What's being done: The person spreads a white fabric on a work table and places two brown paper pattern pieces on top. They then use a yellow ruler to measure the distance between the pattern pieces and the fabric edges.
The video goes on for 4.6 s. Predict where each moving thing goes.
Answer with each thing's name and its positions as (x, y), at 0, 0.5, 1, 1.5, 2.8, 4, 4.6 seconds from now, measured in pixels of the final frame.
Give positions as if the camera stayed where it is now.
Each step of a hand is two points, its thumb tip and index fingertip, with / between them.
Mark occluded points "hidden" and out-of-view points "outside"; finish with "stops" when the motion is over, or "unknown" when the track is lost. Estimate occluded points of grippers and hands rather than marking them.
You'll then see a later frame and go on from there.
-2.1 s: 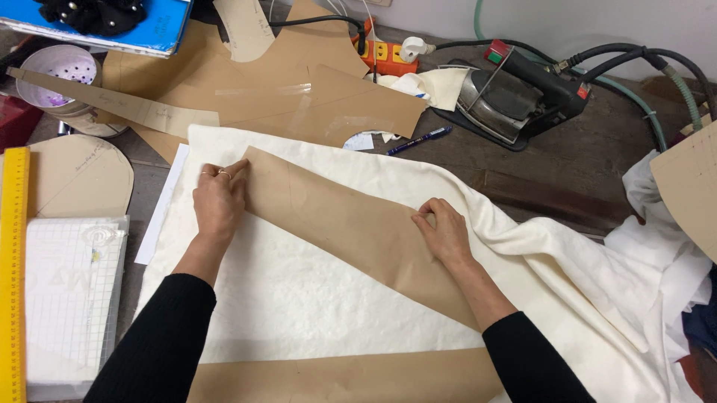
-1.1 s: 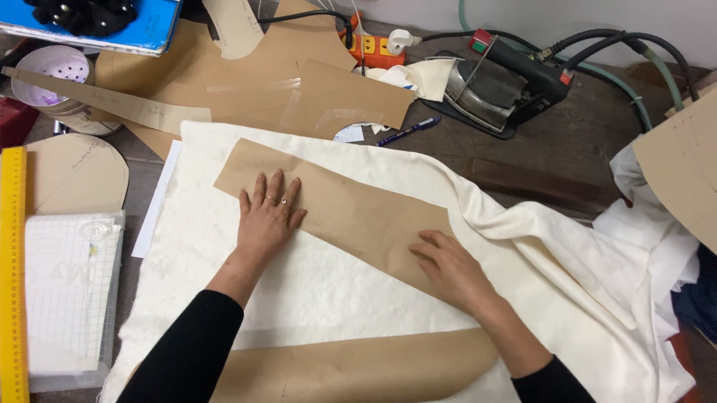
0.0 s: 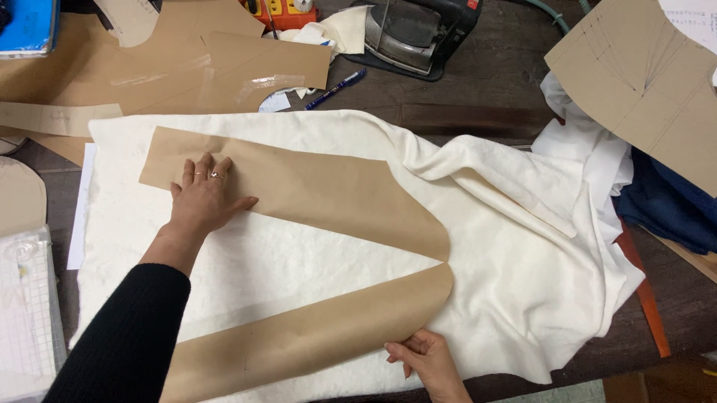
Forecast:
left hand: (255, 200)/(227, 162) (256, 200)/(228, 162) (257, 200)/(228, 161) (257, 199)/(229, 162) (258, 201)/(229, 160) (286, 208)/(252, 157) (285, 199)/(255, 153)
right hand: (388, 348)/(390, 346) (382, 340)/(392, 354) (384, 344)/(403, 367) (385, 343)/(391, 306) (358, 287)/(365, 236) (415, 203)/(432, 211) (415, 185)/(432, 189)

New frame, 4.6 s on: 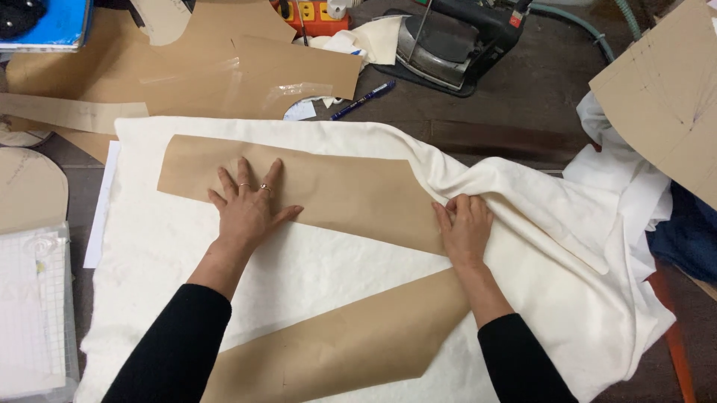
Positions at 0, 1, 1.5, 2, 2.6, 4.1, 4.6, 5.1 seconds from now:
left hand: (301, 211)/(274, 162) (299, 211)/(283, 166) (299, 211)/(282, 166) (298, 210)/(279, 166) (117, 368)/(96, 353) (248, 374)/(208, 346) (165, 381)/(139, 374) (152, 371)/(141, 367)
right hand: (436, 205)/(452, 211) (382, 284)/(392, 239) (378, 276)/(391, 234) (376, 279)/(383, 236) (380, 276)/(383, 239) (376, 276)/(383, 234) stops

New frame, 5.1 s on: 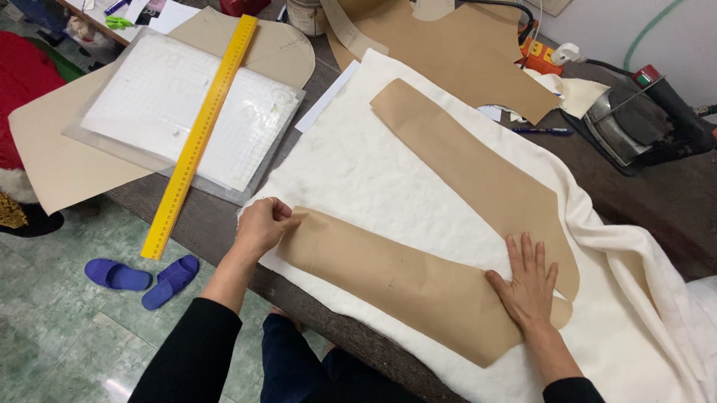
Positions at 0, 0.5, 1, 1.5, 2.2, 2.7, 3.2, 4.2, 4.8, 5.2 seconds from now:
brown paper sleeve pattern: (414, 289) (413, 287) (414, 288) (418, 288) (418, 288) (418, 288) (415, 288) (411, 291) (398, 283) (398, 283)
left hand: (299, 225)/(290, 218) (294, 228)/(290, 215) (298, 228)/(299, 229) (370, 273)/(339, 229) (307, 241)/(284, 222) (295, 229)/(284, 228) (296, 226)/(293, 219) (360, 256)/(327, 219) (382, 277)/(351, 217) (381, 278)/(352, 217)
right hand: (486, 268)/(509, 239) (479, 273)/(509, 239) (477, 273)/(508, 239) (478, 274)/(509, 239) (479, 273)/(509, 239) (479, 273)/(508, 239) (478, 271)/(509, 239) (479, 274)/(509, 237) (492, 263)/(507, 238) (496, 227)/(506, 237)

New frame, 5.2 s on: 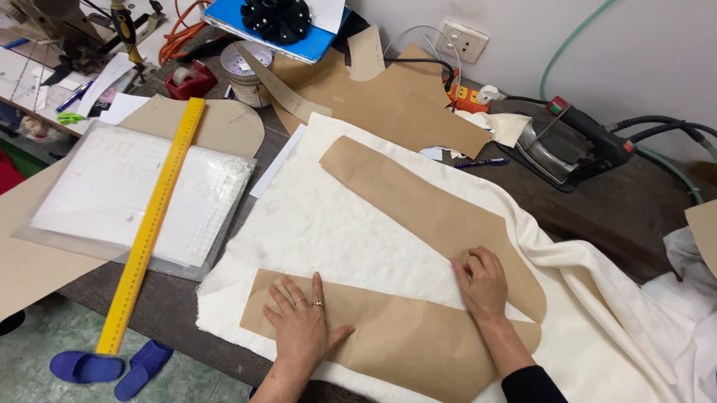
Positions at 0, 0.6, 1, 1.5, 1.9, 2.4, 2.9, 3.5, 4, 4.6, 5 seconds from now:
brown paper sleeve pattern: (432, 215) (434, 210) (435, 209) (435, 204) (436, 202) (437, 203) (436, 200) (435, 205) stops
white fabric: (443, 278) (443, 278) (443, 278) (443, 278) (443, 278) (443, 278) (443, 278) (443, 269) (444, 265) (440, 257) (439, 258)
right hand: (455, 261)/(466, 268) (451, 224)/(461, 242) (402, 196)/(411, 191) (352, 175)/(350, 169) (354, 158)/(359, 152) (357, 154)/(359, 143) (364, 145)/(361, 142) (360, 148)/(364, 143) (356, 167)/(355, 154) (357, 148)/(362, 133) (343, 159)/(365, 152)

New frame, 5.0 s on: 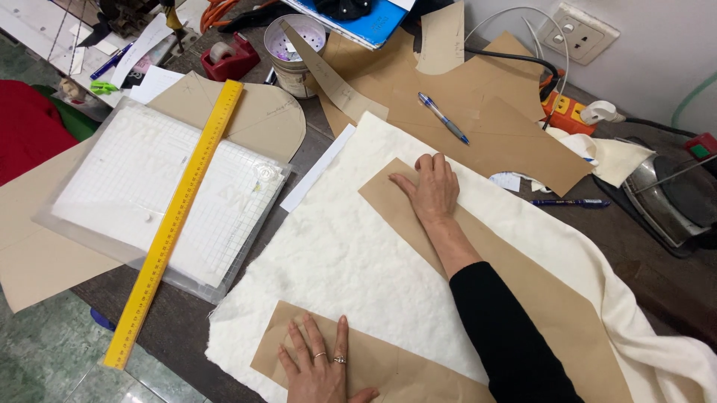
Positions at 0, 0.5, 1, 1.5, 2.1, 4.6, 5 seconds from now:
brown paper sleeve pattern: (501, 266) (508, 262) (510, 262) (510, 262) (513, 278) stops
yellow ruler: (176, 215) (176, 215) (176, 215) (176, 215) (176, 215) (320, 389) (323, 381)
left hand: (380, 394)/(344, 318) (378, 396)/(343, 319) (379, 395)/(344, 318) (378, 393)/(343, 317) (378, 393)/(342, 318) (299, 394)/(299, 385) (359, 335)/(366, 310)
right hand: (392, 175)/(420, 171) (404, 159)/(426, 168) (407, 155)/(428, 164) (412, 157)/(425, 167) (395, 199)/(416, 178) stops

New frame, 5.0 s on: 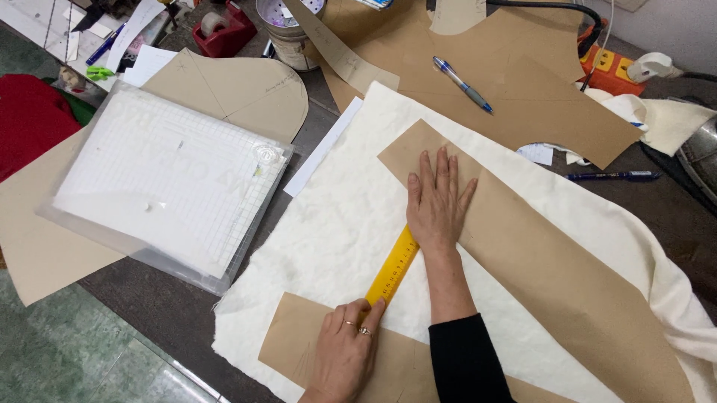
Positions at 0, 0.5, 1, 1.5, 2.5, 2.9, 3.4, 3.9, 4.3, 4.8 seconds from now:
yellow ruler: (336, 372) (347, 350) (357, 346) (233, 158) (327, 97) (321, 95) (317, 93) (356, 331) (369, 343) (363, 348)
left hand: (372, 325)/(379, 299) (375, 328)/(379, 303) (382, 331)/(363, 296) (316, 159)/(327, 151) (381, 130)/(386, 131) (372, 127)/(379, 129) (368, 123)/(371, 125) (355, 292)/(357, 277) (374, 298)/(377, 287) (375, 297)/(372, 289)
right hand: (413, 176)/(425, 152) (492, 167)/(449, 152) (493, 163)/(451, 149) (499, 164)/(457, 148) (493, 155)/(453, 141) (491, 154)/(453, 141) (493, 157)/(454, 143) (492, 153)/(453, 144) (492, 156)/(453, 146) (479, 156)/(451, 147)

